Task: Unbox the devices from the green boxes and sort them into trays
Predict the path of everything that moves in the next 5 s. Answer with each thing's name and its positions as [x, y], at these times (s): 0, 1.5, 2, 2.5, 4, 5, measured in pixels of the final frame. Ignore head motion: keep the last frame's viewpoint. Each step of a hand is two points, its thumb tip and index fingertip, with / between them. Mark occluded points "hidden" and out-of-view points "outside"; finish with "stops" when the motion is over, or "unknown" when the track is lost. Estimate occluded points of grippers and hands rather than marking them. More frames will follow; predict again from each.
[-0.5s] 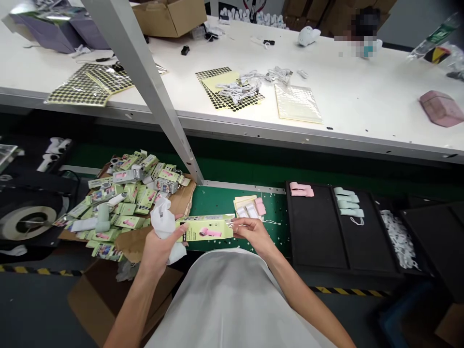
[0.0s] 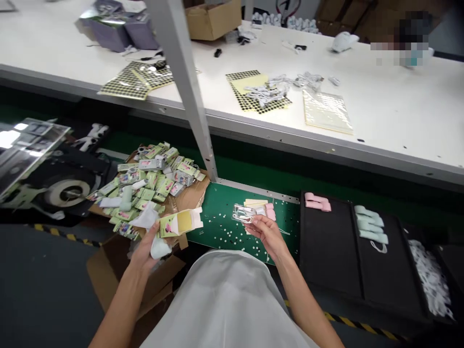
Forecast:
mint green handheld fan: [157, 246] hidden [175, 262] [195, 236] [224, 225] [214, 248]
white plastic sleeve: [149, 222] hidden [172, 247] [190, 231] [223, 224] [225, 194]
right hand: [251, 219]/[249, 220] [196, 255]/[200, 253] [191, 242]/[190, 237] [201, 242]/[205, 233] [229, 213]/[232, 221] [244, 204]/[244, 214]

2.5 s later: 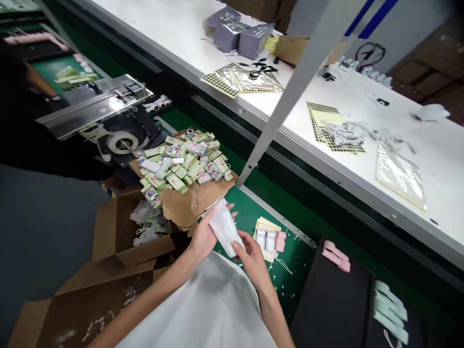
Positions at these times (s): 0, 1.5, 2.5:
mint green handheld fan: [227, 232] [252, 233] [235, 251]
white plastic sleeve: [224, 225] [252, 232] [267, 206]
left hand: [220, 208]/[227, 204] [243, 216]/[245, 217] [251, 230]/[247, 238]
right hand: [233, 240]/[232, 232] [268, 227]/[264, 234] [286, 225]/[279, 233]

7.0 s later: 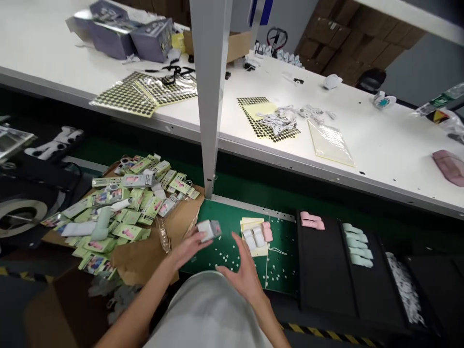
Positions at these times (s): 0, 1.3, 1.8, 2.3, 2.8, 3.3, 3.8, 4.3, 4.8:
grey product box: [209, 230] [242, 274] [238, 276] [248, 263] [245, 260] [235, 263] [259, 252] [280, 250] [293, 244]
left hand: [206, 230]/[209, 224] [228, 265]/[227, 258] [229, 263]/[214, 280] [237, 264]/[234, 273] [239, 253]/[235, 267] [236, 240]/[234, 249] [220, 248]/[227, 238] [218, 250]/[217, 244] [227, 241]/[225, 242]
right hand: [223, 266]/[230, 238] [240, 285]/[237, 262] [234, 300]/[235, 269] [241, 277]/[248, 260] [244, 271]/[247, 254] [241, 277]/[233, 256] [260, 266]/[262, 243] [296, 261]/[282, 237] [307, 258]/[301, 240]

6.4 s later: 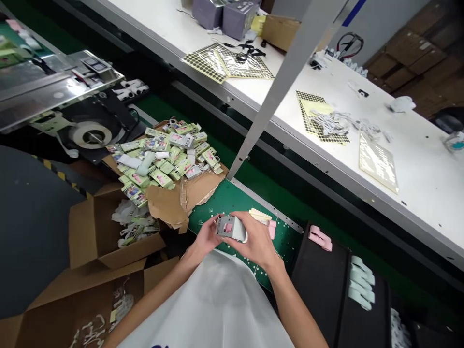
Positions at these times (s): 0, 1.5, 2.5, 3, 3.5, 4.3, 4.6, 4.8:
green product box: hidden hidden [176, 159] [229, 226] [240, 241] [244, 231] stops
right hand: [225, 238]/[228, 216] [126, 260]/[133, 256] [232, 261]/[230, 259] [232, 245]/[238, 224] [249, 262]/[249, 233] [257, 251]/[255, 228] [259, 241]/[257, 227] [254, 241]/[248, 230]

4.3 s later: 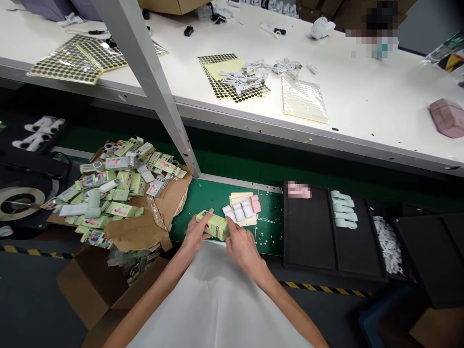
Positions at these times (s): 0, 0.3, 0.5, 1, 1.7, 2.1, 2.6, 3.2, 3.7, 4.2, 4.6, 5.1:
green product box: [214, 225] [212, 225] [210, 226] [217, 221] [230, 229] [233, 218] [233, 219] [216, 228] [218, 234] [229, 226] [239, 222] [261, 211]
right hand: [231, 238]/[225, 217] [226, 229]/[223, 217] [219, 232]/[216, 223] [230, 213]/[233, 201] [243, 211]/[237, 209] [245, 212]/[242, 208] [242, 215]/[246, 210] [209, 241]/[208, 217] [206, 247]/[209, 221] [219, 240]/[226, 216] [242, 233]/[249, 213] [280, 210]/[268, 201]

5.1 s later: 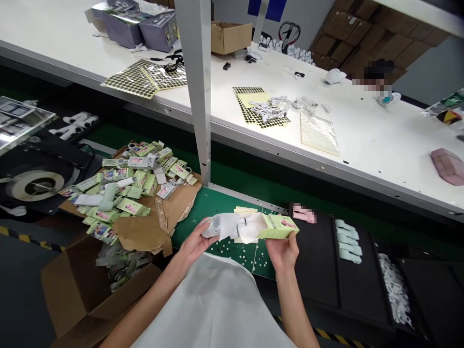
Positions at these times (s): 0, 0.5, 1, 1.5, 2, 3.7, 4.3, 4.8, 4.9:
green product box: [273, 227] [234, 227] [93, 288] [219, 220] [232, 264] [228, 229] [210, 234] [93, 278] [55, 301]
white handheld fan: [216, 227] [159, 244] outside [150, 240] [196, 230] [189, 248] [147, 288] [74, 345] outside
white plastic sleeve: [223, 226] [160, 241] outside [160, 238] [201, 233] [207, 215] [192, 243] [67, 289] hidden
left hand: [212, 223]/[210, 219] [148, 254]/[149, 240] outside [151, 239]/[144, 234] [198, 227]/[195, 214] [206, 219]/[203, 226] [192, 261]/[193, 254] [100, 283]/[92, 295] [69, 299]/[53, 310]
right hand: [292, 229]/[279, 219] [243, 221]/[238, 220] [90, 287]/[104, 270] [221, 219]/[221, 214] [223, 230]/[224, 239] [231, 217]/[232, 219] [211, 223]/[212, 227] [172, 235]/[174, 237] [189, 226]/[194, 222]

